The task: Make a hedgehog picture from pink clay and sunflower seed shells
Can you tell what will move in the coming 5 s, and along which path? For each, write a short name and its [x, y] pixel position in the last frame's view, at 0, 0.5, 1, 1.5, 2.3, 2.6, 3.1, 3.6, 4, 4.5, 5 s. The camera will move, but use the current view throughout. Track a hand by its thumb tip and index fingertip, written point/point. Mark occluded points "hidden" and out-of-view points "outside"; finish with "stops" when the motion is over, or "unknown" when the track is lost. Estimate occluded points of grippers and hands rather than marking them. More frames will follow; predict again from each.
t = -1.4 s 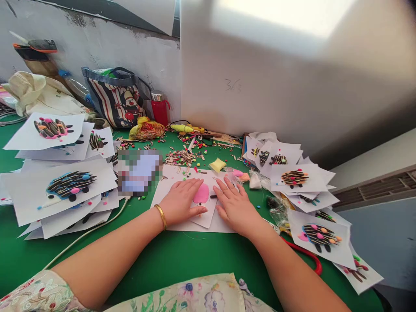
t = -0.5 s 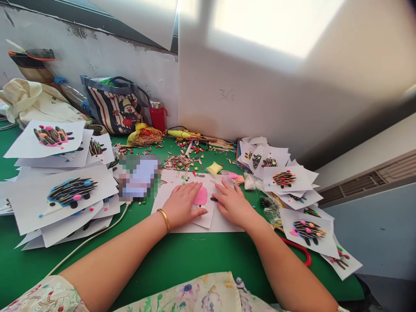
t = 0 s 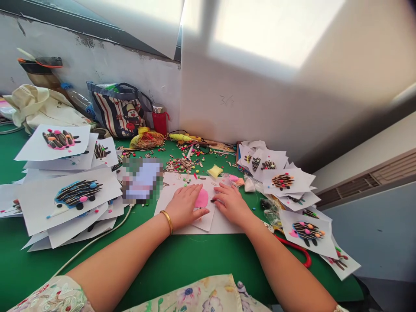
pink plastic clay knife: [220, 185] [220, 185] [229, 203] [227, 193] [221, 194] [220, 198] [216, 200] [219, 208] [226, 191] [235, 196] [235, 196]
left hand: [207, 209]/[204, 186] [189, 188]/[195, 180] [202, 202]/[203, 186] [203, 201]/[201, 184] [203, 202]/[200, 183] [202, 202]/[200, 184] [203, 202]/[201, 184] [202, 203]/[200, 184] [202, 202]/[200, 185] [207, 209]/[207, 196] [205, 200]/[204, 199]
right hand: [217, 203]/[213, 202] [226, 196]/[217, 184] [228, 199]/[232, 199] [232, 195]/[231, 195] [225, 195]/[221, 196] [222, 200]/[217, 197] [218, 202]/[216, 202] [224, 209]/[220, 209] [229, 193]/[224, 190] [217, 204]/[216, 203] [214, 199]/[212, 198]

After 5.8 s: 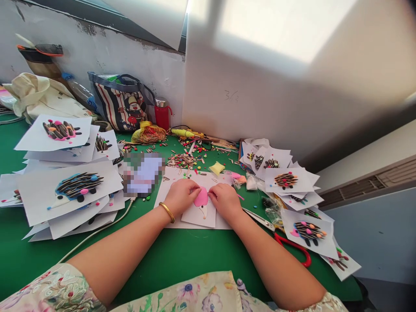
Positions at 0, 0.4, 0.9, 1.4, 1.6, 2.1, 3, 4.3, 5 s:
left hand: [199, 189]/[200, 191] [199, 189]/[200, 191] [199, 189]/[200, 192] [199, 189]/[200, 190] [199, 189]/[200, 190] [198, 185]/[199, 187] [211, 197]/[211, 198] [200, 190]/[203, 191] [199, 190]/[202, 191]
right hand: [210, 193]/[209, 193] [219, 196]/[211, 190] [217, 198]/[209, 190] [217, 199]/[208, 189] [216, 200]/[206, 192] [217, 198]/[208, 189] [206, 202]/[207, 196] [211, 200]/[210, 201] [216, 208]/[208, 202]

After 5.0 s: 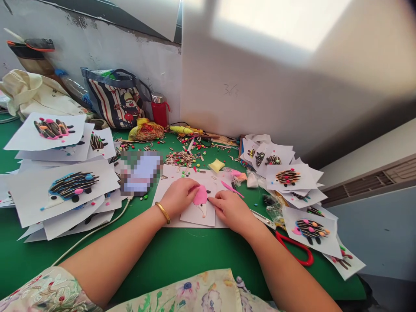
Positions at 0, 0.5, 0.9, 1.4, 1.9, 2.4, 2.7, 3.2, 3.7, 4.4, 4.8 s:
pink plastic clay knife: [232, 189] [232, 189] [232, 189] [228, 187] [217, 195] [218, 195] [220, 203] [219, 202] [220, 203] [225, 203] [224, 194]
left hand: [198, 189]/[201, 189] [198, 188]/[201, 189] [199, 189]/[201, 189] [206, 211]/[213, 203] [207, 221]/[212, 205] [207, 221]/[213, 205] [208, 218]/[212, 199] [207, 218]/[212, 200] [208, 217]/[213, 199] [209, 215]/[213, 203] [208, 206]/[209, 197]
right hand: [215, 206]/[207, 200] [219, 206]/[206, 199] [217, 202]/[210, 196] [231, 187]/[230, 188] [219, 199]/[214, 198] [220, 198]/[216, 198] [219, 202]/[218, 205] [216, 202]/[218, 206] [218, 204]/[218, 207] [220, 204]/[219, 207] [220, 197]/[217, 199]

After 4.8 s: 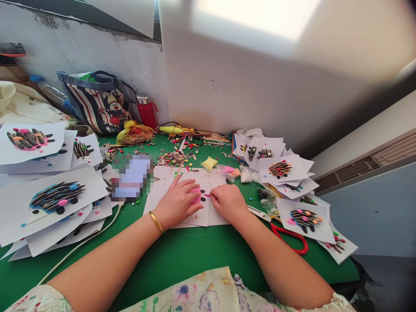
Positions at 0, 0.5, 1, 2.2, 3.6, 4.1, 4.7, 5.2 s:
left hand: [201, 206]/[202, 197] [202, 210]/[203, 198] [208, 214]/[208, 194] [205, 206]/[205, 191] [207, 216]/[208, 204] [205, 211]/[206, 203] [208, 214]/[208, 193] [208, 211]/[208, 192]

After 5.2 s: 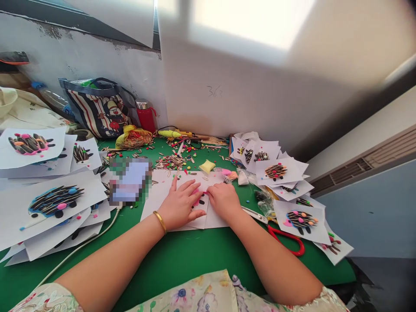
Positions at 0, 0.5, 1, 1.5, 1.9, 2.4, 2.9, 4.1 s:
pink plastic clay knife: [206, 192] [215, 188] stops
left hand: [205, 213]/[205, 194] [191, 193]/[193, 182] [183, 188]/[190, 181] [194, 200]/[192, 181] [197, 225]/[200, 189] [179, 186]/[178, 182] [160, 165]/[160, 168] [173, 165]/[170, 167]
right hand: [209, 192]/[209, 194] [221, 189]/[215, 186] [211, 199]/[201, 190] [213, 201]/[202, 191] [214, 202]/[205, 198] [215, 203]/[210, 204] [215, 202]/[210, 204] [210, 199]/[206, 200]

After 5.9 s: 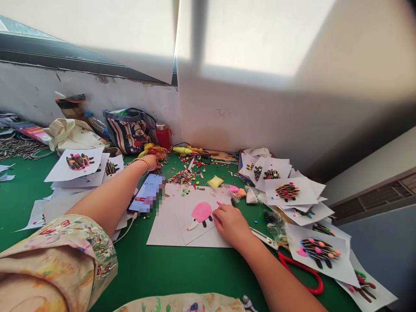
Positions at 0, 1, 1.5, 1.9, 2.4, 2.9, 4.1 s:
handful of seed shells and colored bits: hidden hidden hidden hidden [166, 173] [182, 172] [169, 166]

